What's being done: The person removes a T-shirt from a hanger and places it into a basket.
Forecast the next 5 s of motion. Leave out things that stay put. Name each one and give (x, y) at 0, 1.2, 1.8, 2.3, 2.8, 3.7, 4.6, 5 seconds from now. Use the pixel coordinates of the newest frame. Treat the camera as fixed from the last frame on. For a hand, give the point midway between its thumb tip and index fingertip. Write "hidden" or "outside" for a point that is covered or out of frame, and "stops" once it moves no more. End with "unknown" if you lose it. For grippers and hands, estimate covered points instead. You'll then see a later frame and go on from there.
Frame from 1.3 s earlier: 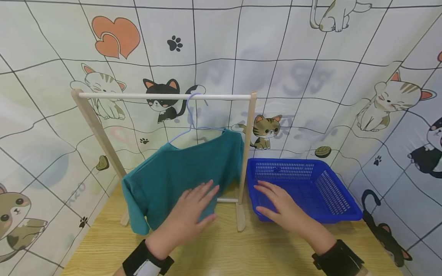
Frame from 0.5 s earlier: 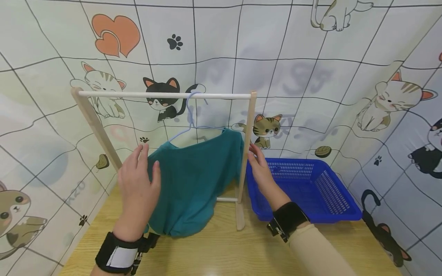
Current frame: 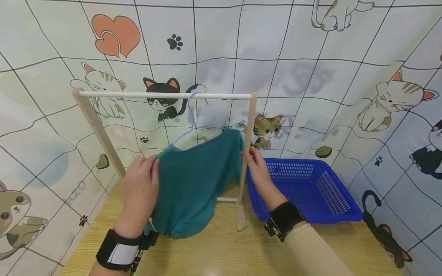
teal T-shirt: (190, 182) (195, 176) (194, 178) (194, 185) (195, 191) (186, 207) (194, 208) (208, 222)
light blue wire hanger: (195, 131) (193, 126) (187, 128) (188, 135) (191, 147) (186, 173) (191, 173) (225, 197)
left hand: (160, 159) (158, 157) (153, 161) (154, 170) (158, 179) (147, 200) (144, 199) (177, 207)
right hand: (248, 150) (247, 149) (247, 149) (247, 150) (254, 150) (270, 165) (288, 171) (258, 187)

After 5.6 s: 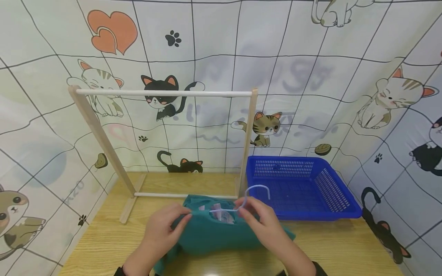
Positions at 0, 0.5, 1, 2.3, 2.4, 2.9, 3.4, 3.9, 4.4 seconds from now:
light blue wire hanger: (238, 212) (243, 218) (249, 218) (256, 218) (257, 218) (259, 215) (254, 216) (245, 223) (242, 224)
left hand: (195, 216) (198, 220) (190, 216) (173, 210) (171, 209) (167, 208) (177, 210) (195, 208) (202, 222)
right hand: (240, 208) (246, 216) (258, 217) (269, 217) (270, 217) (274, 214) (269, 216) (260, 221) (256, 220)

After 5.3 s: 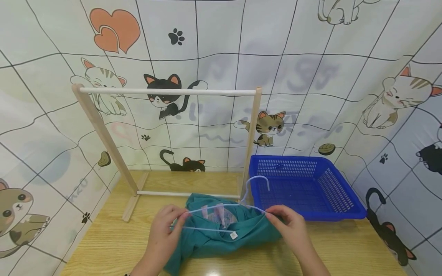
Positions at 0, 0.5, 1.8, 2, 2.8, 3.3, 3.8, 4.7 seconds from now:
light blue wire hanger: (235, 213) (231, 212) (219, 207) (216, 206) (211, 203) (206, 191) (205, 190) (173, 170)
left hand: (192, 215) (186, 212) (165, 209) (162, 209) (157, 205) (154, 204) (153, 204) (130, 203)
right hand: (270, 213) (271, 213) (279, 214) (281, 214) (285, 212) (286, 213) (285, 212) (281, 206)

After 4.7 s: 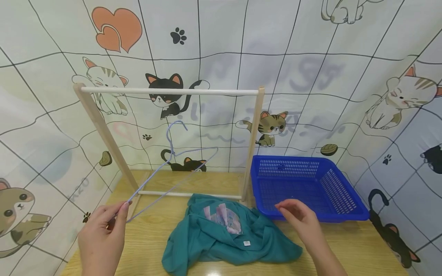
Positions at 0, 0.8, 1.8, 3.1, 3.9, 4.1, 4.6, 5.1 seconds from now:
light blue wire hanger: (175, 170) (182, 148) (201, 134) (205, 143) (208, 140) (205, 140) stops
left hand: (131, 203) (141, 182) (160, 160) (169, 166) (169, 172) (154, 177) (180, 218) (193, 227)
right hand: (283, 207) (263, 169) (251, 146) (251, 147) (263, 159) (270, 182) (268, 232) (270, 235)

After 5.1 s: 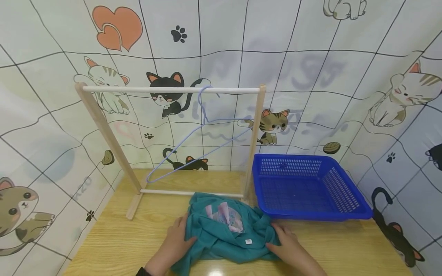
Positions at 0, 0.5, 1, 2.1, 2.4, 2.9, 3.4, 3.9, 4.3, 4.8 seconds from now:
teal T-shirt: (225, 234) (225, 234) (223, 230) (232, 227) (234, 228) (234, 233) (234, 234) (235, 232) (247, 221) (273, 208)
left hand: (195, 225) (197, 226) (206, 230) (243, 242) (238, 243) (230, 234) (197, 216) (192, 214) stops
right hand: (271, 234) (263, 232) (252, 227) (248, 229) (249, 232) (249, 231) (251, 230) (252, 226) (265, 215) (290, 208)

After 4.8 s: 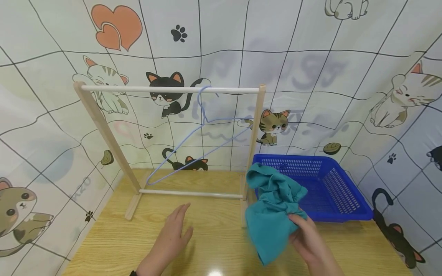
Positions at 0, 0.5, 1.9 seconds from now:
teal T-shirt: (274, 209) (295, 194) (302, 184)
right hand: (290, 209) (308, 204) (311, 188)

